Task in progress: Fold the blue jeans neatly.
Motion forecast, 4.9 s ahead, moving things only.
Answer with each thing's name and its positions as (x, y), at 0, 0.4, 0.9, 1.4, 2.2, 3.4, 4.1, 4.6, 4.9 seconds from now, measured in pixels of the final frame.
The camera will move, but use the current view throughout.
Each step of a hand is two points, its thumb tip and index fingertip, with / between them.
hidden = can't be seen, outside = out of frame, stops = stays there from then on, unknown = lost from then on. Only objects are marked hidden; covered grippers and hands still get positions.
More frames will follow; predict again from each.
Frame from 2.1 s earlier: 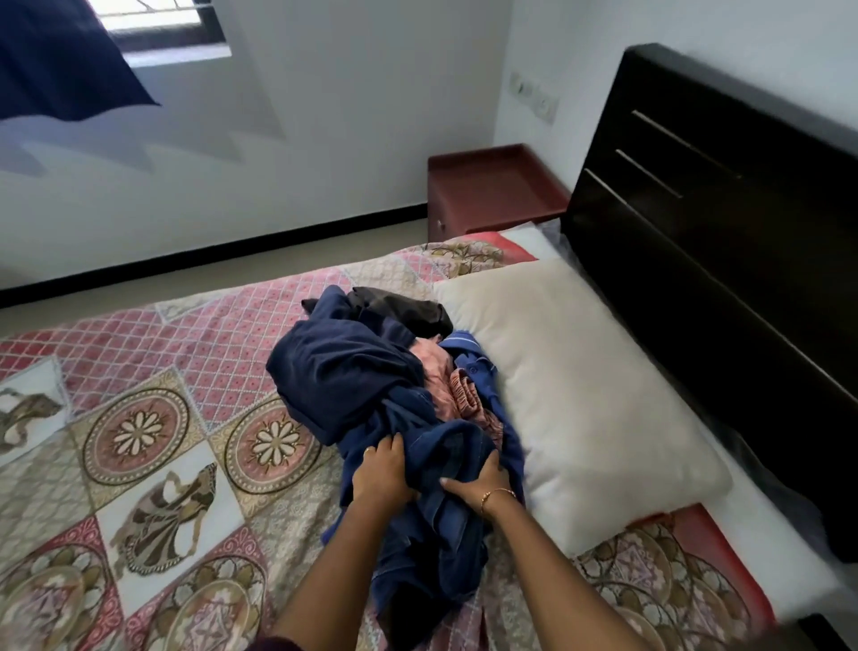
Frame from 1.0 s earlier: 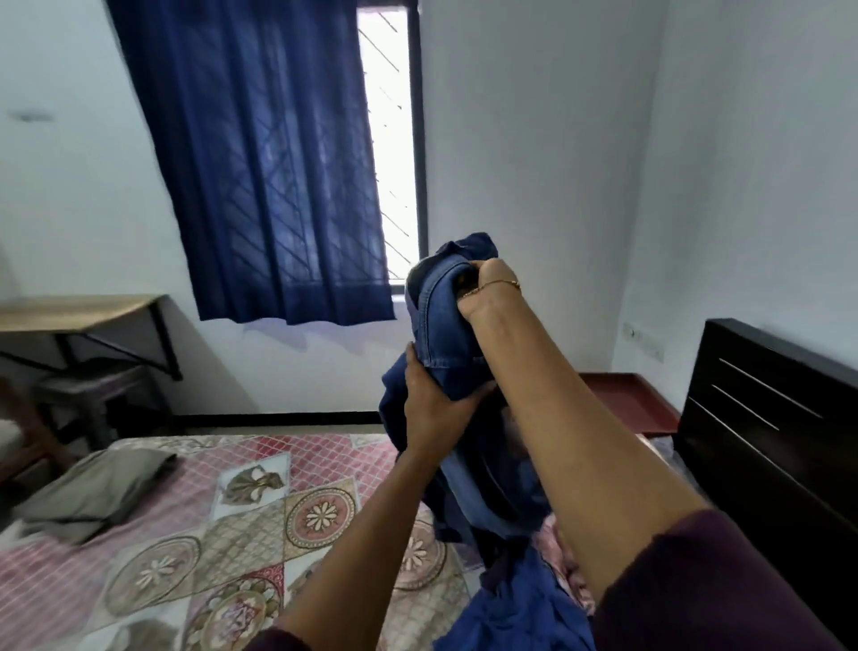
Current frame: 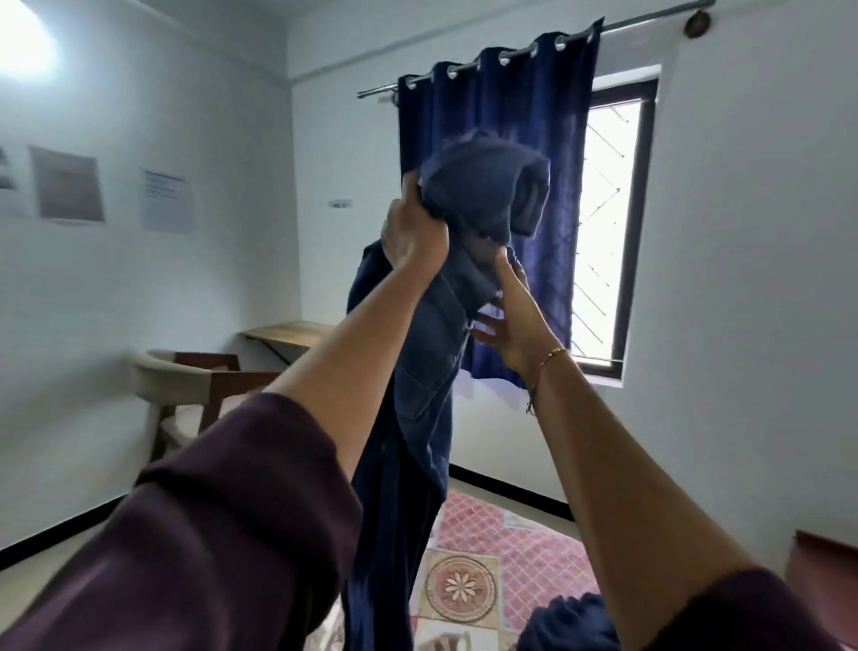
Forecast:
blue jeans: (422, 383) (298, 422) (262, 471) (288, 449) (309, 447) (305, 377) (347, 379) (389, 321) (379, 402)
left hand: (417, 211)/(415, 198) (308, 306)/(317, 312) (271, 381)/(281, 388) (301, 374)/(309, 367) (291, 345)/(295, 345) (326, 273)/(332, 283) (330, 263)/(338, 269) (326, 215)/(336, 221) (368, 271)/(377, 275)
right hand: (480, 255)/(484, 262) (344, 304)/(352, 300) (305, 344)/(298, 342) (312, 332)/(302, 336) (378, 452)/(397, 447) (339, 279)/(326, 288) (401, 310)/(404, 300) (389, 225)/(410, 198) (411, 308)/(422, 302)

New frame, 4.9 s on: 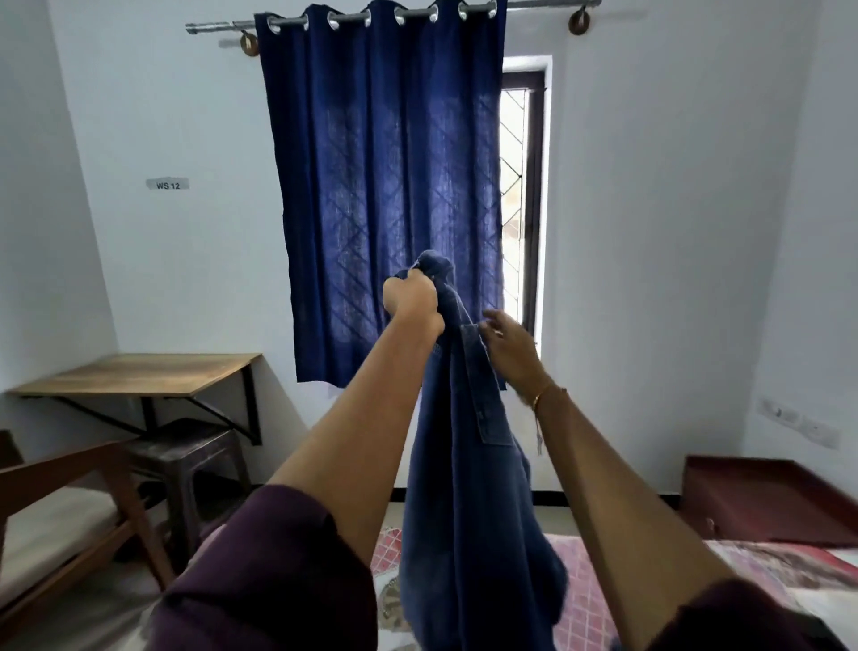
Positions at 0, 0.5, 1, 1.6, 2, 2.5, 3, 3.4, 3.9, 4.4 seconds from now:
blue jeans: (472, 483) (486, 442) (465, 411) (422, 431) (418, 471) (370, 491) (375, 497) (413, 486) (463, 399) (437, 349)
left hand: (413, 275)/(418, 280) (447, 220)/(439, 229) (456, 257)/(442, 260) (410, 295)/(392, 298) (401, 314)/(381, 317) (374, 341)/(360, 342) (375, 332)/(364, 333) (396, 313)/(383, 314) (413, 223)/(395, 226) (397, 90)/(384, 91)
right hand: (480, 325)/(482, 313) (480, 423)/(475, 403) (434, 429)/(471, 444) (392, 455)/(428, 430) (395, 449)/(428, 437) (394, 489)/(412, 469) (415, 526)/(409, 516) (443, 497)/(473, 502) (513, 410)/(542, 409) (465, 340)/(444, 331)

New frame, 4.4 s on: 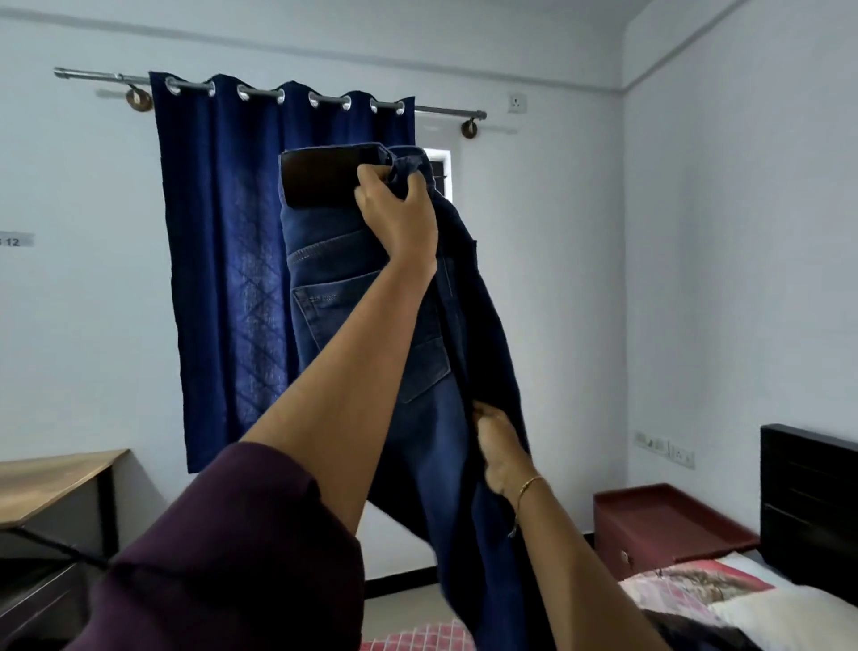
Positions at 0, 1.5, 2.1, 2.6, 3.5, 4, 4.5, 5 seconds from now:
blue jeans: (449, 430) (513, 446) (460, 639) outside outside outside outside outside
left hand: (409, 178)/(397, 178) (357, 342)/(350, 337) (307, 558)/(310, 547) outside outside outside outside outside
right hand: (460, 415)/(441, 408) (581, 396)/(573, 392) (528, 605)/(526, 610) outside outside outside outside outside

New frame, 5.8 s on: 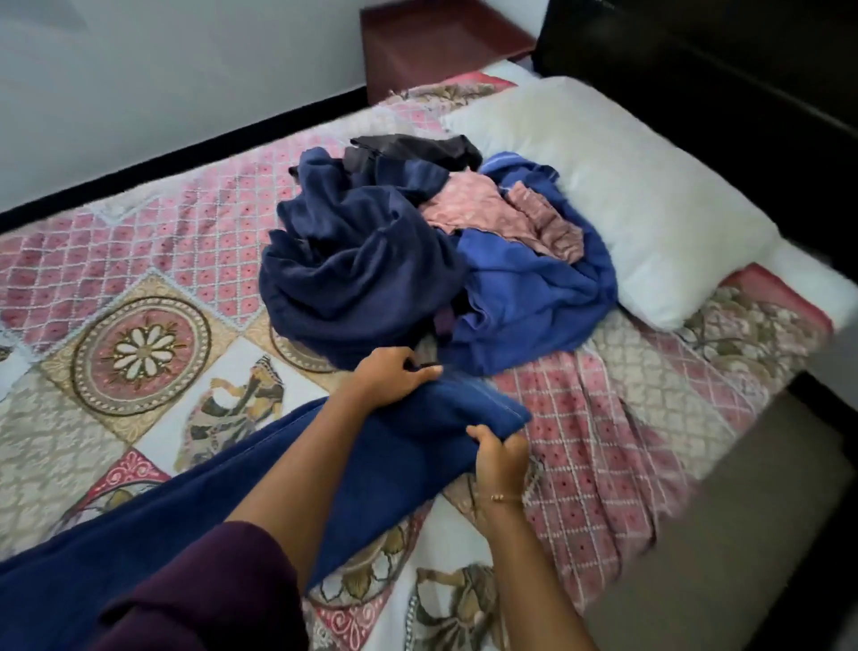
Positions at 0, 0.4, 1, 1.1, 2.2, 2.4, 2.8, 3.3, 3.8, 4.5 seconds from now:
blue jeans: (201, 517) (254, 490) (244, 504) (234, 515) (252, 496) (211, 540) outside outside outside outside
left hand: (439, 368)/(416, 376) (423, 332)/(419, 339) (410, 391)/(397, 405) (406, 411)/(389, 411) (427, 358)/(412, 346) (378, 396)/(377, 413) (274, 463)/(280, 469) (208, 509)/(186, 516) (281, 524)/(246, 486) (54, 562)/(108, 553)
right hand: (465, 418)/(465, 419) (477, 421)/(481, 411) (489, 407)/(507, 394) (486, 404)/(504, 390) (490, 405)/(495, 396) (454, 390)/(463, 385) (282, 569)/(279, 544) (283, 520)/(294, 464) (311, 485)/(310, 459) (22, 607)/(36, 610)

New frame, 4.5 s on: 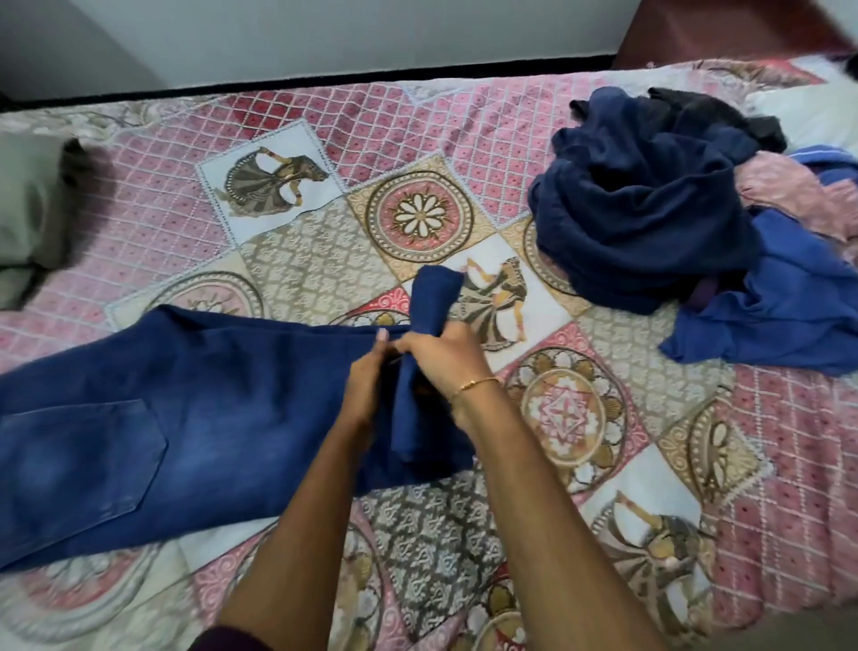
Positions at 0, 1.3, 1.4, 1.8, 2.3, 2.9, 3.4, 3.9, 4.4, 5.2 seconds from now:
blue jeans: (235, 423) (149, 438) (149, 439) (42, 459) (49, 453) (60, 448) outside outside outside outside
left hand: (375, 334)/(407, 347) (339, 417)/(326, 374) (336, 418)/(323, 371) (224, 383)/(245, 378) (106, 426)/(109, 409) (140, 448)/(146, 389) outside outside outside outside
right hand: (377, 348)/(380, 356) (372, 388)/(434, 352) (371, 382)/(419, 365) (180, 374)/(204, 373) (141, 401)/(179, 360) (220, 386)/(267, 389) outside outside outside outside/(81, 383)

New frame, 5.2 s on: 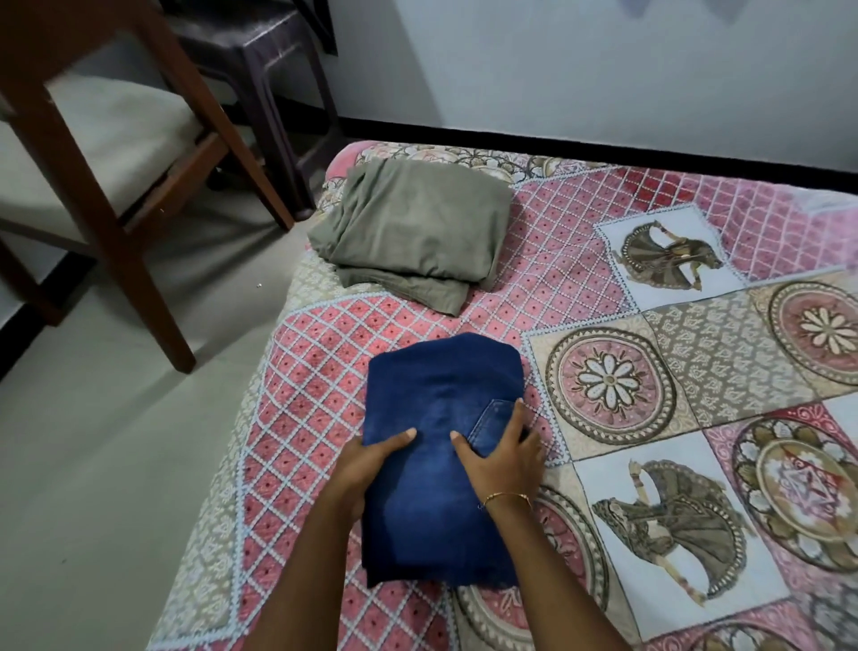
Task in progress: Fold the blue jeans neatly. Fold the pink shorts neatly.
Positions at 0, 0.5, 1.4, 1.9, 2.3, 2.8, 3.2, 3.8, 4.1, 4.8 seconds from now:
blue jeans: (442, 463) (452, 428) (413, 191) (420, 217) (416, 225) (411, 215) (411, 215) (411, 215) (411, 215) hidden
left hand: (415, 434)/(407, 437) (426, 409)/(433, 405) (407, 207)/(413, 211) (381, 214)/(393, 225) (366, 241)/(365, 247) (402, 251)/(363, 255) (669, 173)/(638, 121) unknown
right hand: (453, 433)/(520, 403) (500, 389)/(524, 368) (472, 195)/(488, 193) (476, 230)/(490, 222) unknown

